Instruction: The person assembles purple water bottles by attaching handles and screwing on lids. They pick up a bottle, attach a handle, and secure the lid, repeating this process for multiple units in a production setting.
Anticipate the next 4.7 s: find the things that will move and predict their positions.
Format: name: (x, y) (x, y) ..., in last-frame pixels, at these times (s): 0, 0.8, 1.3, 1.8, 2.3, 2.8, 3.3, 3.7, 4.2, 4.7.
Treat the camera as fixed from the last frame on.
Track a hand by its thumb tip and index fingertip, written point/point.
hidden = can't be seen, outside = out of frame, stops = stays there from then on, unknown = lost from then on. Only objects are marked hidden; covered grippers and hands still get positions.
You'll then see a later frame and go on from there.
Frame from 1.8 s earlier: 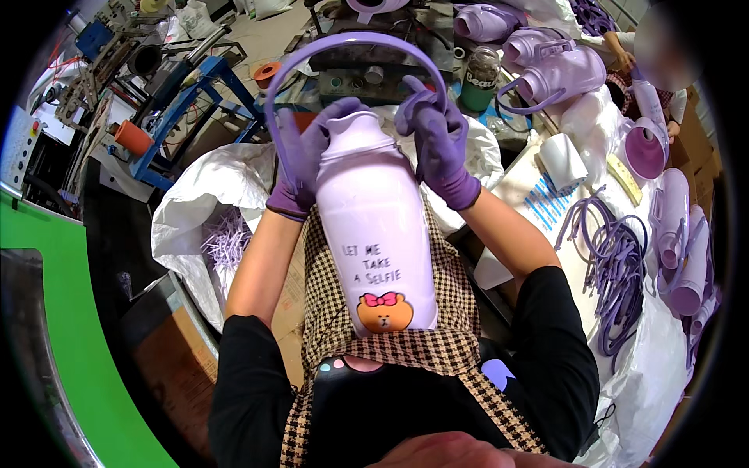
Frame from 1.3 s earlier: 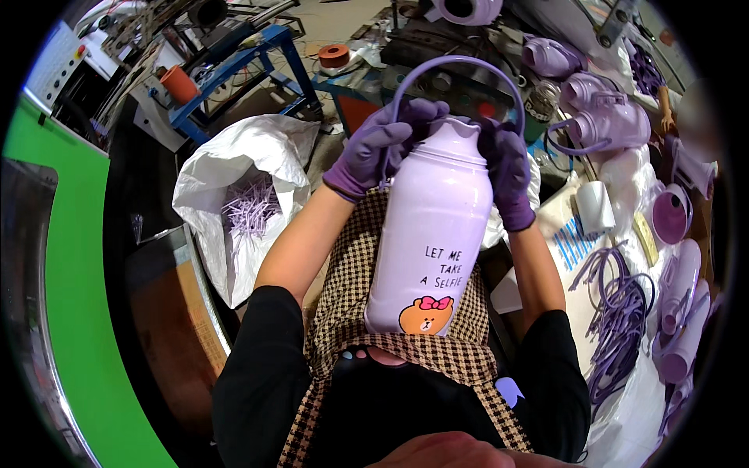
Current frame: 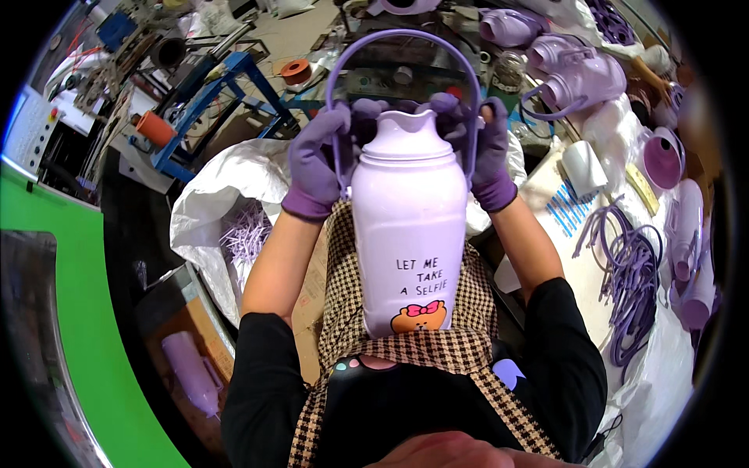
purple bottle with bow-bear selfie print: (408, 228) (409, 227) (424, 228) (639, 179) (701, 206) (643, 143) stops
purple bottle with brown bear print: (192, 372) (192, 372) (192, 372) (192, 372) (192, 372) (192, 372) (218, 364) (187, 337) (193, 297) (247, 256)
purple arched carry handle: (404, 33) (477, 206) (419, 315) (644, 202) (717, 182) hidden hidden hidden hidden hidden
left hand: (329, 108)/(348, 119) (381, 213)/(377, 196) (381, 289)/(388, 265) (414, 265)/(424, 240) (392, 269)/(399, 254) (283, 288)/(276, 278) (249, 392)/(248, 400) (199, 350)/(194, 354) (293, 278)/(261, 275) (358, 267)/(325, 233)
right hand: (500, 100)/(443, 102) (497, 107)/(443, 106) (443, 129)/(426, 116) (639, 260)/(656, 255) (678, 227)/(679, 227) (571, 193)/(560, 175) (515, 180)/(505, 169) (490, 182)/(481, 175) (411, 234)/(403, 227) (349, 287)/(332, 263)

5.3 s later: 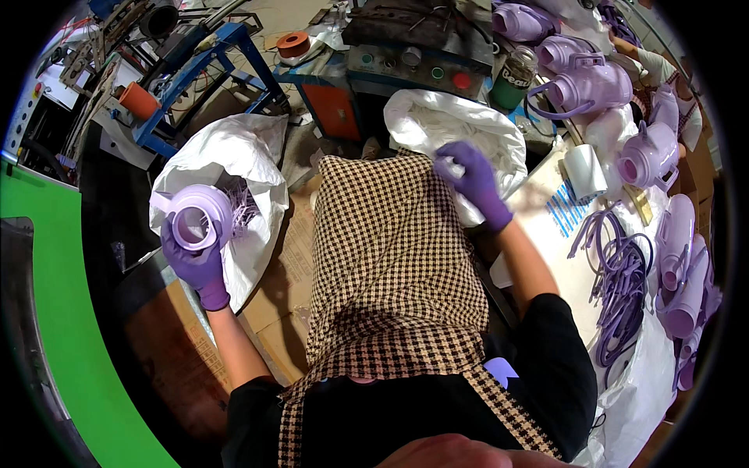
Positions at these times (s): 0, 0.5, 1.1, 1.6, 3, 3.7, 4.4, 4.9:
purple bottle with brown bear print: (197, 218) (279, 241) (267, 250) (250, 247) (372, 191) (376, 193) (357, 191) (280, 174)
white sealing ring: hidden hidden (350, 225) (326, 263) hidden hidden hidden hidden
blue and white barcode sticker: hidden hidden hidden hidden hidden (447, 139) (356, 116) hidden
left hand: (216, 219)/(182, 210) (302, 254)/(295, 247) (324, 254)/(268, 217) (335, 259)/(308, 220) (368, 306)/(380, 310) (365, 304)/(392, 306) (349, 301)/(336, 273) (252, 259)/(232, 242)
right hand: (439, 170)/(441, 157) (479, 151)/(486, 145) (356, 251)/(342, 233) (330, 257)/(324, 252) (543, 215)/(553, 205) (463, 142)/(460, 142) (420, 107)/(446, 84) (436, 27)/(437, 13)

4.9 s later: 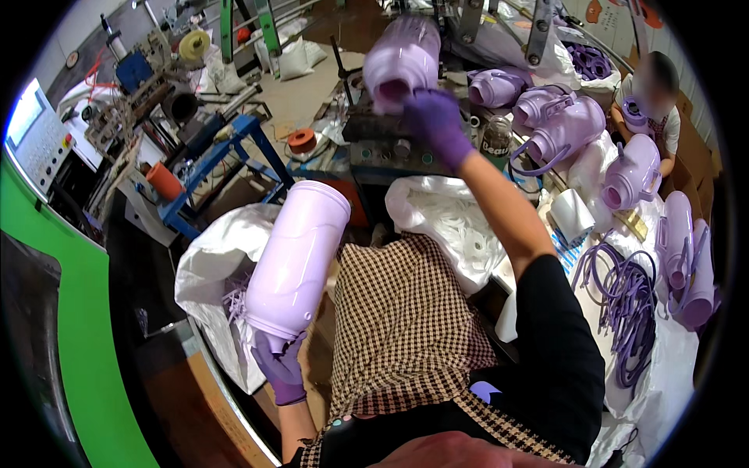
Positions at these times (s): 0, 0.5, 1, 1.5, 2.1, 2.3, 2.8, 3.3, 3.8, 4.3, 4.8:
purple bottle with rabbit print: (401, 61) (497, 313) (478, 297) (558, 280) (448, 277) (424, 273) (438, 290) (453, 305) (450, 304) (444, 298) (441, 302)
purple bottle with brown bear print: (296, 263) (385, 99) (407, 50) (411, 63) stops
purple arched carry handle: hidden hidden hidden hidden hidden (633, 284) (470, 92) (411, 100) (429, 106) (447, 119) (469, 119)
left hand: (274, 337)/(255, 322) (379, 166)/(359, 146) (413, 78)/(380, 50) (490, 237)/(512, 196) (411, 190)/(400, 194) (395, 179)/(398, 186) (380, 189)/(400, 190) (381, 206)/(388, 203) (401, 196)/(413, 187) (400, 195)/(408, 198) (418, 197)/(423, 191)
right hand: (415, 118)/(413, 105) (575, 297)/(566, 289) (518, 290)/(524, 280) (509, 256)/(523, 214) (616, 285)/(620, 278) (628, 289)/(627, 277) (516, 188)/(509, 174) (459, 185)/(443, 157) (468, 190)/(459, 183) (507, 183)/(462, 181) (471, 181)/(443, 180)

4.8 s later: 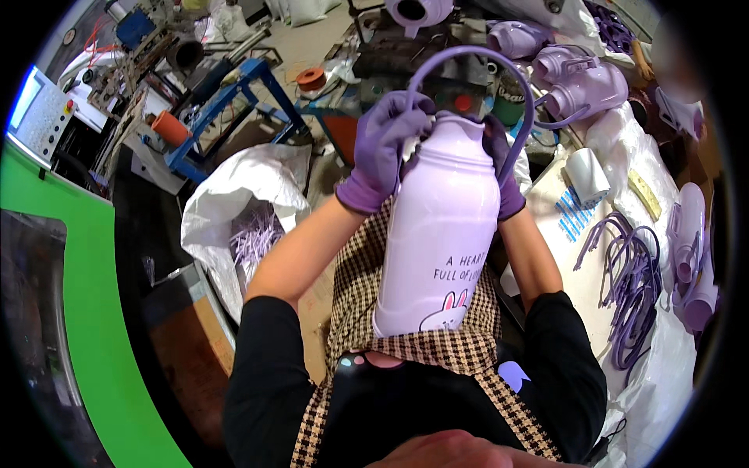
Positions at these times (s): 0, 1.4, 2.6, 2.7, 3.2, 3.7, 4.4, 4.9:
purple bottle with rabbit print: (439, 232) (673, 161) stops
purple bottle with brown bear print: (419, 11) outside (413, 234) (417, 233) (425, 229) (406, 229) (635, 180) (651, 123)
purple arched carry handle: hidden (619, 233) (432, 54) (363, 298) (438, 53) (449, 242) (684, 316) hidden
left hand: (420, 120)/(426, 116) (410, 16)/(382, 20) (388, 142)/(394, 146) (401, 142)/(406, 145) (385, 111)/(415, 116) (418, 173)/(421, 171) (364, 205)/(372, 198) (414, 223)/(418, 218)
right hand: (480, 117)/(451, 113) (615, 231)/(623, 232) (448, 150)/(448, 153) (435, 254)/(445, 230) (489, 125)/(459, 112) (489, 111)/(448, 117) (649, 278)/(648, 259) (630, 146)/(627, 143)

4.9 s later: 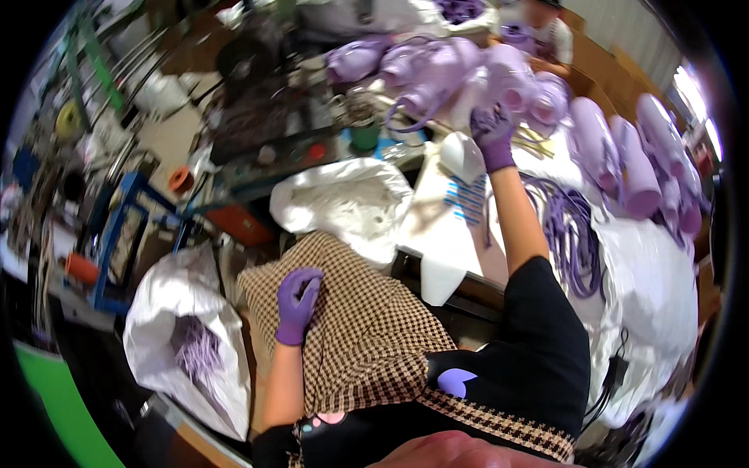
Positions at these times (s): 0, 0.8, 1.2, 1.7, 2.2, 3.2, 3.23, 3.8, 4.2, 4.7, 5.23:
plain purple bottle: hidden outside outside outside outside (229, 349) (233, 347) (167, 353) (228, 352) (226, 348) (211, 350)
left hand: (318, 281)/(320, 275) outside outside outside (209, 463)/outside (290, 344)/(252, 325) (290, 345)/(254, 327) (189, 360)/(146, 355) (261, 365)/(246, 355) (270, 359)/(255, 354) (272, 342)/(199, 312)
right hand: (493, 107)/(490, 106) (366, 244)/(362, 252) (350, 246)/(349, 254) (346, 258)/(341, 266) (342, 264)/(343, 271) (299, 360)/(276, 350) (301, 360)/(280, 351) (336, 216)/(333, 207) (365, 188)/(362, 184) (354, 197)/(361, 190) (273, 341)/(257, 337)

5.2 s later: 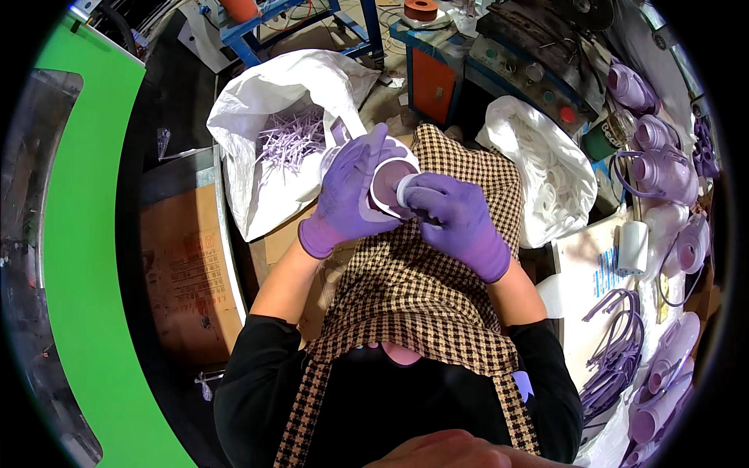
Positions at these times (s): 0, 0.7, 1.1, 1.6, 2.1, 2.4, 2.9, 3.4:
plain purple bottle: (377, 173) (359, 164) (397, 167) (453, 168) (457, 171) (458, 175) (459, 157) (502, 15)
white sealing ring: (406, 191) (413, 207) hidden hidden hidden hidden hidden hidden
blue and white barcode sticker: hidden hidden hidden hidden (579, 202) (509, 130) (478, 85) hidden
left hand: (409, 213)/(386, 124) (421, 217)/(429, 143) (435, 224)/(441, 179) (409, 289)/(430, 296) (411, 279)/(443, 311) (411, 285)/(440, 309) (401, 247)/(411, 210) (429, 79)/(414, 26)
right hand: (417, 215)/(412, 199) (419, 208)/(415, 200) (435, 241)/(426, 219) (592, 276)/(603, 273) (582, 213)/(582, 203) (516, 126)/(516, 128) (536, 124)/(560, 119) (488, 207)/(496, 197)

